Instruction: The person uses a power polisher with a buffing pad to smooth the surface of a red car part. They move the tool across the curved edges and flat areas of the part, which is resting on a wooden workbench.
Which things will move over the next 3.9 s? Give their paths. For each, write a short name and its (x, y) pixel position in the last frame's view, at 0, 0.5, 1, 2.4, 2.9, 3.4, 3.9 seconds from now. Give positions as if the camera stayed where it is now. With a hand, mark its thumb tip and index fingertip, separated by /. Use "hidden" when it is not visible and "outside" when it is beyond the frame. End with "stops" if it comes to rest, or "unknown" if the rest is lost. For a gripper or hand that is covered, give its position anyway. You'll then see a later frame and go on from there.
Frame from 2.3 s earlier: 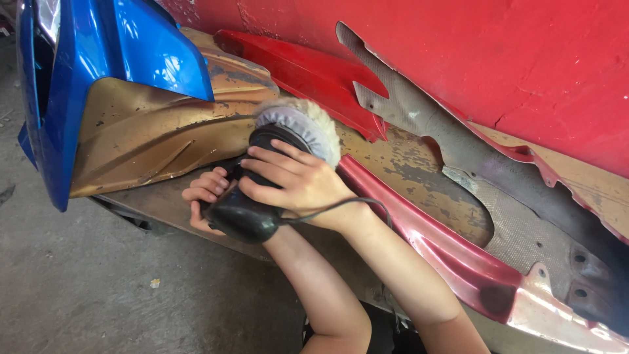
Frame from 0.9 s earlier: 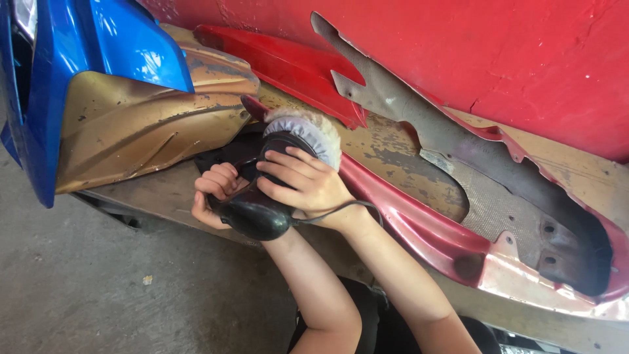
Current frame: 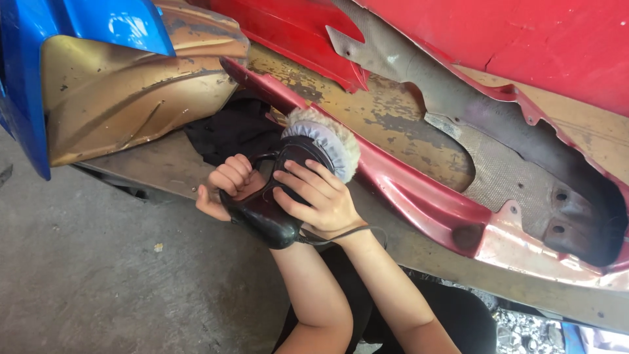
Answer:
black power polisher with wool buffing pad: (289, 182) (275, 171) (276, 173) (377, 177) (384, 184) (401, 188) (432, 191)
left hand: (200, 190)/(232, 193) (199, 182)/(224, 187) (197, 187)/(223, 192) (308, 134)/(329, 147) (307, 140)/(332, 156) (330, 148)/(350, 165) (368, 155)/(380, 164)
right hand: (289, 208)/(277, 192) (271, 194)/(252, 183) (273, 194)/(256, 183) (373, 216)/(394, 146) (384, 223)/(406, 151) (397, 223)/(427, 156) (414, 215)/(450, 161)

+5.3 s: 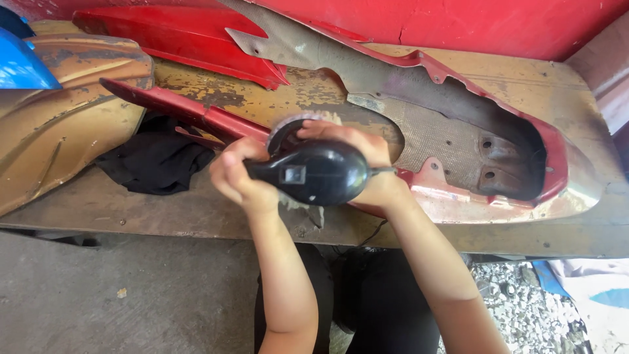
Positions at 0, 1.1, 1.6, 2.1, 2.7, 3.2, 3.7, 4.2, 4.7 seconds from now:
black power polisher with wool buffing pad: (309, 168) (310, 176) (297, 209) (292, 226) (312, 230) (370, 201) (389, 195) (368, 193) (370, 185)
left hand: (227, 153)/(260, 155) (241, 165)/(265, 175) (228, 226)/(246, 226) (216, 248)/(238, 246) (235, 244)/(257, 243) (309, 164)/(320, 183) (335, 148)/(340, 175) (302, 152)/(316, 179) (312, 152)/(321, 173)
right hand: (314, 181)/(322, 137) (317, 176)/(326, 152) (310, 213)/(310, 208) (294, 239)/(288, 244) (321, 243)/(317, 241) (366, 223)/(378, 187) (370, 224)/(403, 169) (362, 212)/(385, 171) (368, 198)/(388, 169)

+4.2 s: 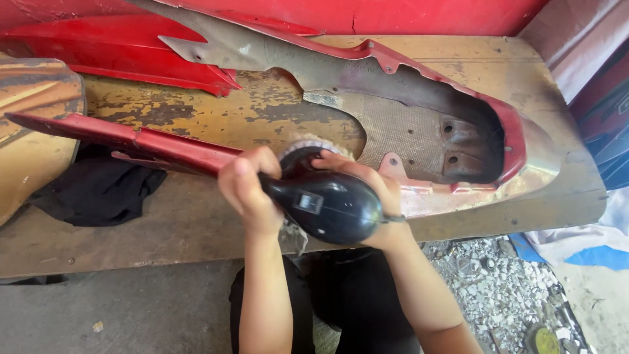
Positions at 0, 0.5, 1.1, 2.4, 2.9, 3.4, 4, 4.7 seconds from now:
black power polisher with wool buffing pad: (319, 195) (322, 186) (333, 193) (339, 190) (270, 184) (295, 175) (316, 173) (314, 183)
left hand: (239, 161)/(266, 186) (248, 161)/(269, 179) (282, 177)/(286, 191) (330, 195)/(306, 199) (199, 194)/(218, 200) (250, 176)/(248, 188) (269, 164)/(271, 180) (251, 180)/(261, 190)
right hand: (318, 214)/(335, 169) (323, 198)/(340, 166) (353, 187)/(356, 173) (365, 192)/(375, 178) (304, 169)/(300, 159) (334, 162)/(330, 155) (349, 163)/(349, 153) (326, 180)/(337, 162)

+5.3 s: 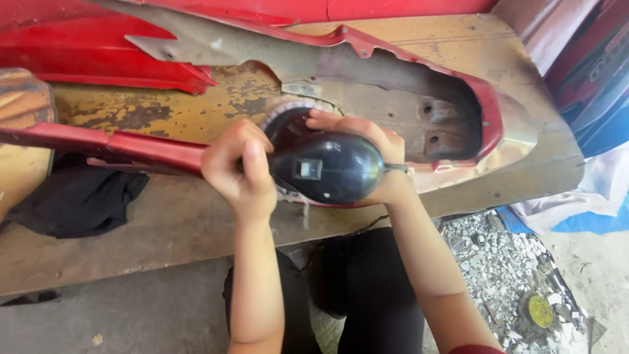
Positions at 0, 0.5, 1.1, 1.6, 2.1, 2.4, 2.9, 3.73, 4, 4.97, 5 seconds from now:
black power polisher with wool buffing pad: (313, 159) (401, 177) (405, 180) (397, 168) (407, 172) (415, 167) (425, 179) (424, 159) (425, 169) (466, 174) (464, 171)
left hand: (258, 138)/(260, 155) (374, 136)/(347, 156) (369, 139)/(359, 148) (359, 126)/(357, 132) (379, 124)/(371, 134) (389, 123)/(378, 130) (401, 133)/(387, 140) (399, 119)/(393, 122) (390, 128)/(382, 136) (441, 148)/(421, 164) (439, 146)/(418, 162)
right hand: (324, 180)/(336, 133) (379, 209)/(426, 149) (375, 211)/(419, 154) (369, 192)/(419, 137) (380, 198)/(427, 144) (396, 189)/(448, 135) (397, 203)/(451, 149) (405, 178)/(459, 125) (398, 189)/(448, 133) (448, 203)/(485, 145) (447, 202)/(482, 142)

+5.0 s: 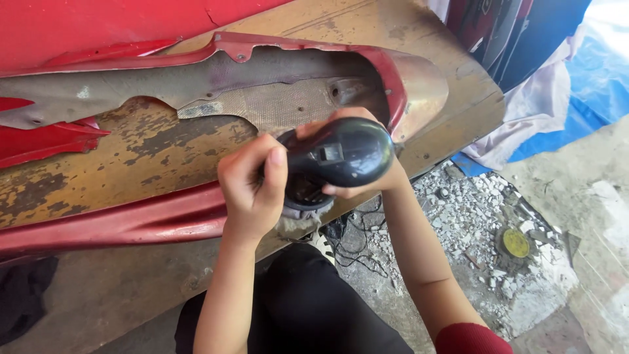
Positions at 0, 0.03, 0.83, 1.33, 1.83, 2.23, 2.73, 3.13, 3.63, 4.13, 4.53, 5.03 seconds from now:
black power polisher with wool buffing pad: (324, 163) (321, 160) (318, 149) (341, 126) (354, 125) (392, 146) (400, 146) (374, 123) (398, 126) (409, 135) (382, 106) (405, 113)
left hand: (280, 147)/(275, 166) (277, 145)/(271, 166) (267, 138)/(267, 156) (307, 88)/(297, 111) (319, 86)/(315, 105) (379, 113)/(364, 126) (379, 116)/(366, 131) (340, 91)/(335, 110) (372, 96)/(365, 105) (390, 111)/(380, 122) (348, 82)/(341, 101) (382, 95)/(375, 103)
right hand: (324, 196)/(335, 126) (323, 195)/(332, 125) (307, 181)/(324, 110) (326, 149)/(356, 94) (343, 152)/(364, 97) (376, 167)/(403, 116) (376, 170)/(417, 118) (361, 146)/(396, 91) (382, 147)/(422, 98) (392, 156)/(433, 107) (372, 129)/(397, 80) (393, 136)/(433, 84)

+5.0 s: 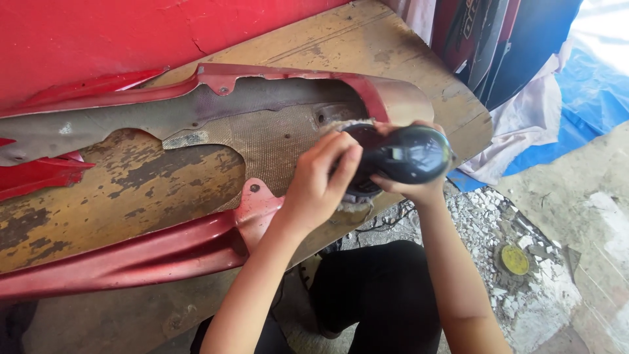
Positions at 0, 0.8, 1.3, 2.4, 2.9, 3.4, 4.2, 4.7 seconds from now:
black power polisher with wool buffing pad: (385, 159) (404, 163) (400, 148) (433, 147) (442, 158) (449, 153) (460, 147) (445, 118)
left hand: (358, 148)/(353, 154) (381, 155)/(372, 157) (372, 141)/(368, 144) (414, 126)/(404, 139) (431, 139)/(417, 152) (437, 129)/(427, 140) (462, 114)/(455, 125) (426, 74)/(415, 95)
right hand: (376, 178)/(413, 126) (389, 181)/(429, 132) (392, 171)/(436, 118) (418, 169)/(462, 124) (425, 178)/(472, 139) (434, 173)/(482, 132) (443, 163)/(477, 127) (428, 131)/(456, 105)

